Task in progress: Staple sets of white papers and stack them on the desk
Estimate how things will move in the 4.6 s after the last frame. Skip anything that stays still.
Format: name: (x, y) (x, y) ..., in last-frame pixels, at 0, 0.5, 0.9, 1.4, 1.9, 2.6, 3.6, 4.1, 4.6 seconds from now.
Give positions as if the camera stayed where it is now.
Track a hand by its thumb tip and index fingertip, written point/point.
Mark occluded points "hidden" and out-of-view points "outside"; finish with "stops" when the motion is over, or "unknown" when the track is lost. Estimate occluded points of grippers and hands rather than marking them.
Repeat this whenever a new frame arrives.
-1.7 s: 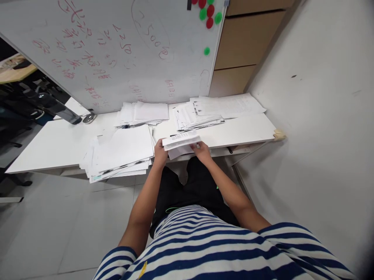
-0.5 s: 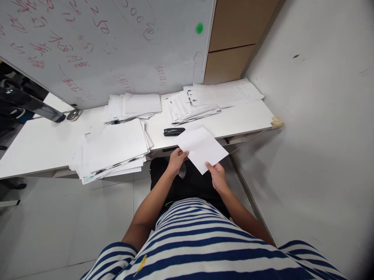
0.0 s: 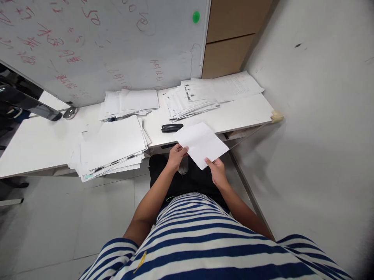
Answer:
set of white papers with blank back: (201, 144) (203, 145) (212, 143) (208, 139) (198, 141) (200, 142) (210, 139) (215, 142) (166, 115)
left hand: (190, 147)/(187, 146) (188, 144)/(186, 146) (178, 126)/(175, 121) (177, 129)/(174, 124) (180, 130)/(179, 129) (189, 118)/(185, 112) (180, 131)/(178, 127) stops
right hand: (205, 158)/(206, 154) (208, 157)/(208, 153) (220, 154)/(219, 151) (220, 149)/(218, 145) (211, 147)/(210, 144) (214, 146)/(212, 146) (223, 144)/(222, 144) (229, 149)/(229, 149) (180, 114)/(181, 117)

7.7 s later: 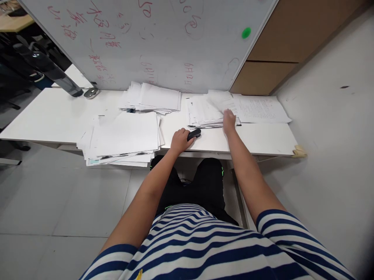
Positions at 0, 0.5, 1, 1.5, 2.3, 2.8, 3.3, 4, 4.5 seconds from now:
set of white printed forms: (221, 102) (221, 104) (221, 103) (223, 99) (234, 107) (235, 123) (291, 157) (241, 137) (216, 126)
white sheet with printed text: hidden hidden hidden hidden (212, 141) (206, 135) (211, 65) (225, 105) (225, 105)
left hand: (194, 137)/(190, 135) (194, 137)/(190, 135) (194, 137)/(190, 135) (193, 137)/(189, 135) (196, 131)/(188, 138) (192, 131)/(190, 139) (208, 90)/(206, 93) (225, 136)/(225, 133) (204, 129)/(203, 129)
right hand: (225, 111)/(222, 111) (218, 112)/(222, 109) (219, 106)/(221, 107) (222, 102)/(221, 106) (257, 119)/(253, 134) (231, 136)/(225, 131) (300, 164)/(295, 163) (258, 138)/(251, 133) (226, 133)/(227, 133)

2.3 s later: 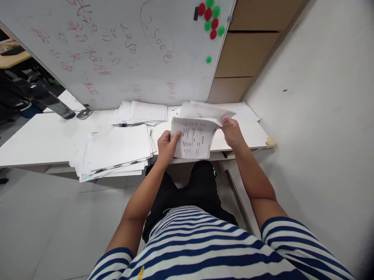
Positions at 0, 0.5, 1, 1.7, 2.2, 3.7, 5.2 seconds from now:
black stapler: hidden hidden (175, 140) (175, 140) (175, 140) (181, 140) (182, 144)
set of white printed forms: (206, 111) (210, 123) (262, 145) (218, 134) (199, 129) (217, 156) (203, 154)
white sheet with printed text: (193, 138) (188, 135) (186, 83) (195, 112) stops
left hand: (180, 132)/(175, 140) (177, 133)/(177, 141) (187, 101)/(187, 104) (205, 135)/(206, 133) (189, 133)/(188, 133) (183, 142)/(179, 140) (182, 130)/(182, 131)
right hand: (222, 117)/(225, 130) (209, 134)/(205, 131) (266, 150)/(265, 151) (229, 133)/(226, 131) (208, 134)/(209, 134) (230, 168)/(230, 165) (219, 156)/(217, 154)

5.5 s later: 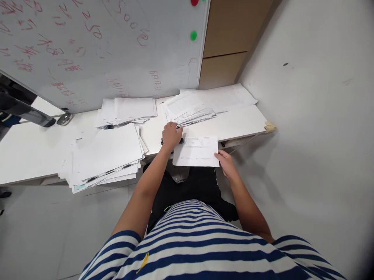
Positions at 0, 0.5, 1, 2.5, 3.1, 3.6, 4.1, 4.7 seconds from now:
set of white printed forms: (196, 152) (195, 152) (216, 136) (134, 108) stops
set of white papers with printed table: hidden hidden hidden hidden (187, 107) (185, 93) (185, 102) (186, 102)
left hand: (182, 127)/(179, 124) (179, 125)/(174, 120) (174, 144)/(169, 137) (173, 140)/(169, 137) stops
right hand: (214, 154)/(212, 152) (211, 155)/(209, 154) (233, 136)/(232, 135) (149, 107)/(154, 100) (180, 116)/(187, 108) (189, 100)/(190, 106) (196, 112)/(195, 109) (197, 116)/(195, 108)

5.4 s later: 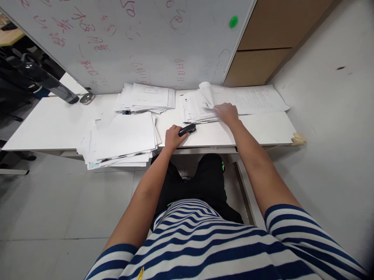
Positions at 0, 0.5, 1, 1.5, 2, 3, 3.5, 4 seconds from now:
black stapler: (186, 130) (185, 130) (184, 130) (183, 131) (176, 137) (176, 137) (176, 137) hidden
set of white papers with printed table: (207, 96) (208, 96) (206, 96) (204, 99) (206, 96) (204, 146) (210, 143) (206, 136)
left hand: (187, 133)/(183, 130) (187, 133)/(183, 130) (187, 133)/(183, 130) (187, 133)/(183, 131) (183, 125)/(175, 118) (198, 148)/(199, 138) (181, 136)/(184, 139) (185, 137)/(184, 132)
right hand: (214, 108)/(215, 108) (208, 112)/(215, 107) (207, 110)/(213, 108) (212, 110)/(208, 111) (223, 111)/(219, 114) (220, 153)/(213, 145) (227, 151)/(226, 144) (221, 142)/(224, 135)

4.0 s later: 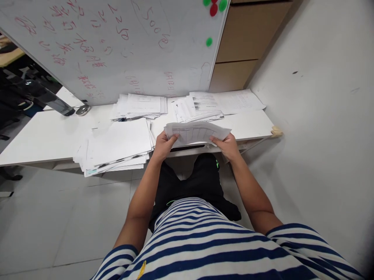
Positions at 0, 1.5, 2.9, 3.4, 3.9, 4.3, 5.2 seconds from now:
set of white papers with printed table: (196, 133) (207, 151) (198, 149) (207, 147) (211, 142) (200, 134) (140, 103)
left hand: (178, 134)/(177, 131) (179, 138)/(176, 133) (186, 125)/(182, 130) (173, 126)/(174, 134) stops
right hand: (210, 137)/(212, 131) (215, 157)/(215, 153) (208, 155)/(206, 156) (223, 152)/(221, 153) (226, 151)/(224, 152) (213, 143)/(212, 142) (187, 110)/(191, 103)

